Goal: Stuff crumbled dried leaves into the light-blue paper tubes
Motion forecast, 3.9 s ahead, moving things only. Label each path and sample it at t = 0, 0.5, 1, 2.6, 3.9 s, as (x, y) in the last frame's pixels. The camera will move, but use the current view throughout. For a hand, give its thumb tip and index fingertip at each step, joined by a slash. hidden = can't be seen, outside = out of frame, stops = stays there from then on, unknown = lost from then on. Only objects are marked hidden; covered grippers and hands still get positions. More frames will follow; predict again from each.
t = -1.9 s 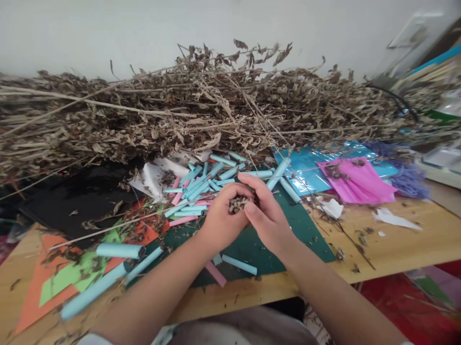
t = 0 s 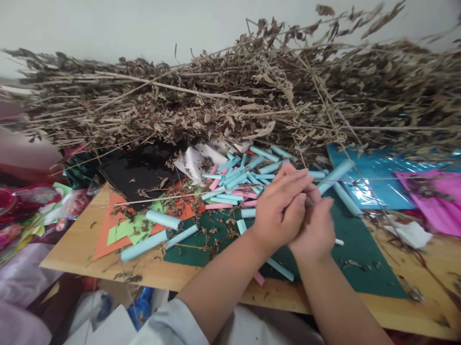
clump of crumbled dried leaves: (308, 201) (308, 207) (337, 217) (362, 232) (355, 226)
left hand: (305, 198)/(326, 183) (340, 197)/(329, 216) (364, 211)/(348, 231) (396, 258)/(389, 200) (352, 209)/(333, 171)
right hand: (330, 195)/(297, 183) (406, 216)/(323, 163) (436, 233)/(395, 207) unknown

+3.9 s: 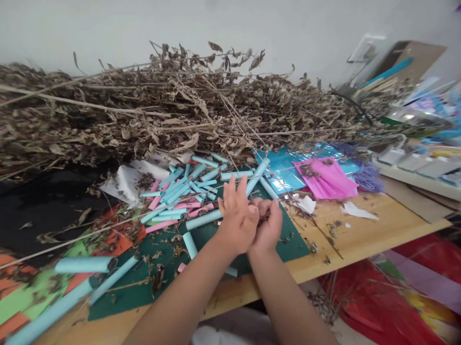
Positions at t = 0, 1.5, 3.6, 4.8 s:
clump of crumbled dried leaves: (261, 217) (253, 204) (244, 213) (238, 204)
light-blue paper tube: (203, 219) (203, 219) (203, 219) (198, 247)
left hand: (256, 204)/(243, 175) (254, 203)/(255, 205) (217, 233)/(219, 217) (193, 253)/(208, 244)

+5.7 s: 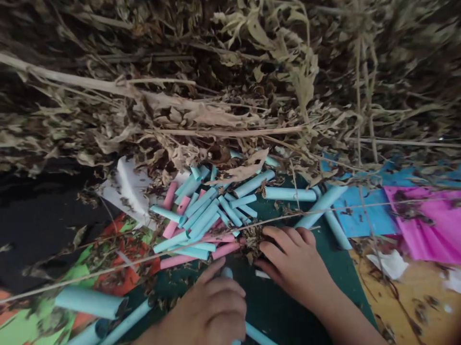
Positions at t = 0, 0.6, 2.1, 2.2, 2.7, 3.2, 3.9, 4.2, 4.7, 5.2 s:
clump of crumbled dried leaves: (253, 243) (256, 268) (289, 286) (285, 278) (273, 267) (276, 264) (269, 273) (258, 258) outside outside
light-blue paper tube: (228, 276) (217, 324) (240, 295) (232, 314) (248, 328) (248, 313) (244, 320) (245, 337) (258, 327) (255, 340)
left hand: (239, 338)/(241, 340) (227, 335)/(233, 332) (263, 308)/(254, 299) (263, 339)/(257, 307) outside/(268, 305) outside/(257, 302) outside/(262, 314) outside/(268, 334) outside/(275, 316) outside/(286, 324)
right hand: (258, 256)/(260, 251) (262, 270)/(261, 253) (308, 278)/(298, 276) (303, 269)/(306, 274) (274, 252)/(265, 252) (284, 253)/(271, 241) (265, 262)/(259, 237) (254, 254)/(248, 244) outside outside

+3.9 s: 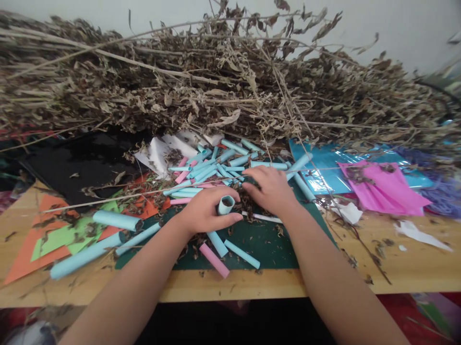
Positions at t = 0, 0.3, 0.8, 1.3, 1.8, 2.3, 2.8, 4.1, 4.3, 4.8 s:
clump of crumbled dried leaves: (249, 198) (242, 197) (248, 189) (238, 200) (241, 206) (237, 216) (238, 206) hidden hidden (246, 202)
light-blue paper tube: (226, 204) (226, 210) (235, 205) (233, 212) (233, 213) (233, 215) (229, 218) (233, 221) (234, 218) (226, 208)
thin white stick: (267, 218) (267, 218) (267, 218) (267, 218) (267, 218) (267, 218) (267, 218) (267, 218) (267, 218) (258, 218)
left hand: (239, 216)/(239, 204) (243, 222)/(241, 211) (248, 219)/(247, 207) (249, 224)/(254, 208) (250, 227)/(251, 215) (250, 227)/(254, 220) (233, 214)/(232, 209) (242, 243)/(244, 229) (246, 231)/(242, 229) (248, 215)/(240, 218)
right hand: (244, 185)/(242, 177) (239, 193)/(236, 188) (253, 191)/(252, 184) (241, 212)/(237, 213) (245, 210)/(233, 202) (241, 212)/(235, 218) (242, 208)/(236, 202) (238, 226)/(224, 205) (235, 222)/(230, 203) (263, 222)/(265, 218)

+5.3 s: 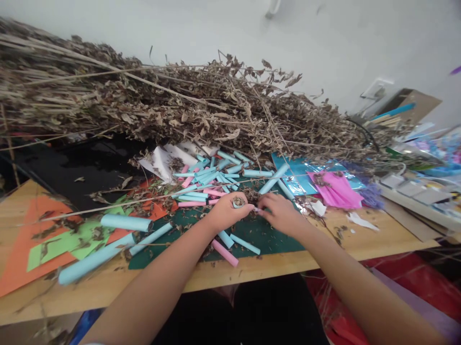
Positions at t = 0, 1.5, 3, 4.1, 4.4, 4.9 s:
thin white stick: (257, 209) (247, 181) (255, 182) stops
right hand: (261, 209)/(260, 209) (274, 148)/(270, 183) (271, 162)/(264, 192) (270, 163)/(263, 194) (262, 159)/(257, 191) (267, 162)/(263, 193)

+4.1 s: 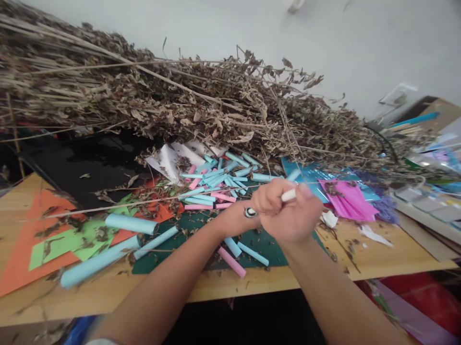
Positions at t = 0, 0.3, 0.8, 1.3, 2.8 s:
thin white stick: (278, 199) (279, 196) (279, 199) (295, 190) hidden
left hand: (264, 221)/(264, 220) (265, 223)/(265, 219) (263, 224)/(263, 224) (263, 224)/(253, 225) (263, 219)/(255, 222)
right hand: (300, 179)/(285, 211) (291, 174)/(280, 207) (297, 177)/(286, 210) (312, 188)/(315, 206) (270, 192)/(262, 183)

